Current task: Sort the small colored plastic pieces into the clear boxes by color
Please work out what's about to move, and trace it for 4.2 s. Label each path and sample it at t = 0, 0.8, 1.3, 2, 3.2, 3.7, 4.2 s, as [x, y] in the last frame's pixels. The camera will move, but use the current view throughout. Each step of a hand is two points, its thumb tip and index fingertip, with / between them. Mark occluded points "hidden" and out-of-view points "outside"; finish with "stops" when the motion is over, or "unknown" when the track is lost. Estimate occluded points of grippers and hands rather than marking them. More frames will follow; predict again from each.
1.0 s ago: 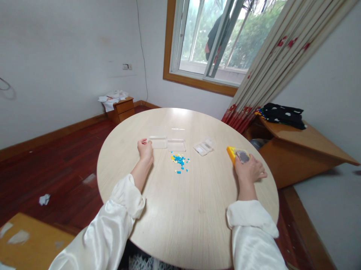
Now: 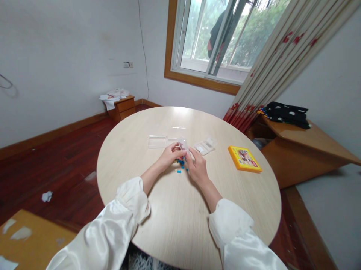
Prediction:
clear plastic hinged box: [183, 149] [184, 149] [183, 145] [181, 143] [180, 144] [150, 132] [130, 137]
bunch of small brown plastic pieces: [193, 146] [181, 148] [184, 146] [180, 152] [178, 155] stops
left hand: [187, 152]/[185, 147] [186, 151]/[188, 143] [178, 146]/[179, 139] [174, 149]/[177, 141] [179, 145]/[177, 145] [142, 130]/[144, 133] [129, 138]/[127, 138]
right hand: [187, 154]/[184, 148] [195, 151]/[190, 149] [201, 150]/[195, 147] [199, 154]/[196, 149] [200, 152]/[198, 145] stops

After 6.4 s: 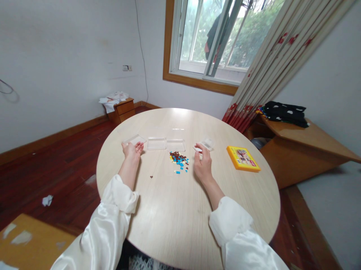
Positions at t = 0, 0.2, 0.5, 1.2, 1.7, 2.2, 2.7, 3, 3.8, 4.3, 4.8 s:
yellow plastic hinged case: [243, 158] [243, 158] [243, 158] [237, 156] [213, 153] [176, 148] [181, 148] [182, 146] [182, 144] [185, 144] [186, 144]
right hand: [197, 152]/[195, 145] [207, 151]/[206, 144] [234, 156]/[244, 148] [230, 159]/[245, 159] unknown

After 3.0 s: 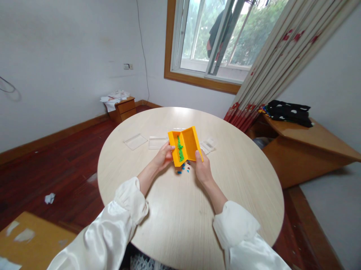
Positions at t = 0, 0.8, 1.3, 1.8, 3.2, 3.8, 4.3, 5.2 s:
yellow plastic hinged case: [184, 146] [184, 144] [187, 144] [189, 144] [193, 150] [186, 138] [177, 146] [188, 142]
bunch of small green plastic pieces: [180, 149] [180, 147] [178, 149] [175, 154] [178, 165] stops
left hand: [177, 147]/[180, 140] [172, 150]/[171, 142] [173, 148]/[172, 143] [176, 148]/[173, 144] [181, 154]/[177, 151] [171, 143]/[168, 137] [170, 139]/[173, 139] [177, 149]/[176, 137]
right hand: [196, 151]/[190, 151] [203, 149]/[198, 148] [203, 151]/[203, 147] [203, 151]/[203, 148] [210, 149]/[207, 147] [204, 147]/[204, 145] [192, 155]/[194, 143] [199, 150]/[194, 154]

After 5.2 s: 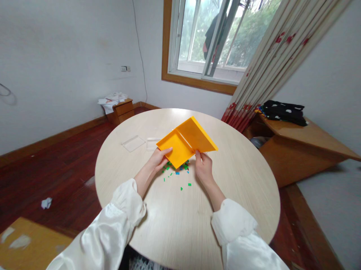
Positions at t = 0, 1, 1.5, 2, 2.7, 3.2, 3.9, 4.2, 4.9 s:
yellow plastic hinged case: [185, 143] [199, 143] [238, 156] [237, 160] [236, 165] stops
pile of small multicolored plastic pieces: [177, 169] [177, 169] [177, 169] [177, 169] [177, 169] [177, 169] [171, 162] [171, 163] [174, 165]
left hand: [174, 150]/[173, 138] [174, 148]/[174, 141] [167, 143]/[164, 145] [164, 144]/[161, 145] [163, 143]/[159, 145] [164, 146]/[161, 148] [165, 157]/[166, 154] [168, 163]/[172, 159] [168, 175]/[173, 159]
right hand: [196, 150]/[191, 154] [215, 146]/[209, 151] [252, 152]/[248, 156] unknown

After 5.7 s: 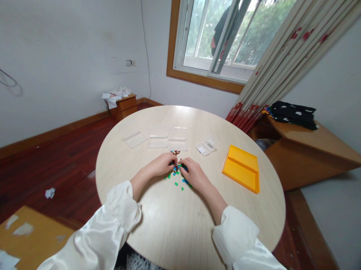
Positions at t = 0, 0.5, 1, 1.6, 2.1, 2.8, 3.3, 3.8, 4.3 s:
left hand: [173, 166]/[177, 168] [173, 164]/[176, 165] [176, 177]/[181, 163] [174, 166]/[179, 167] [173, 160]/[180, 160] [170, 156]/[176, 155] [170, 161]/[176, 161] [160, 173]/[157, 172] [169, 175]/[164, 174]
right hand: [181, 168]/[176, 166] [182, 164]/[179, 160] [177, 178]/[175, 161] [181, 168]/[177, 166] [186, 164]/[180, 160] [191, 162]/[185, 160] [187, 168]/[179, 167] [198, 176]/[195, 183] [193, 176]/[185, 178]

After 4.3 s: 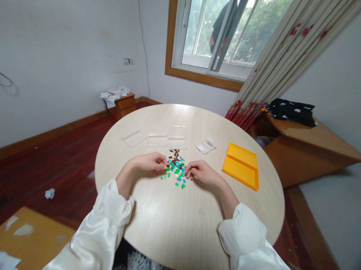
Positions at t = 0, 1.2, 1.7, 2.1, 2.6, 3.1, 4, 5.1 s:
left hand: [168, 173]/[163, 173] [166, 165]/[163, 165] [169, 179]/[176, 155] [174, 172]/[179, 162] [173, 162]/[177, 163] [170, 154]/[174, 151] [167, 154]/[173, 154] [174, 170]/[179, 163]
right hand: [192, 175]/[185, 176] [197, 164]/[188, 163] [181, 184]/[180, 155] [179, 170]/[175, 160] [183, 163]/[179, 163] [179, 160]/[176, 153] [177, 158]/[172, 152] [178, 168]/[175, 160]

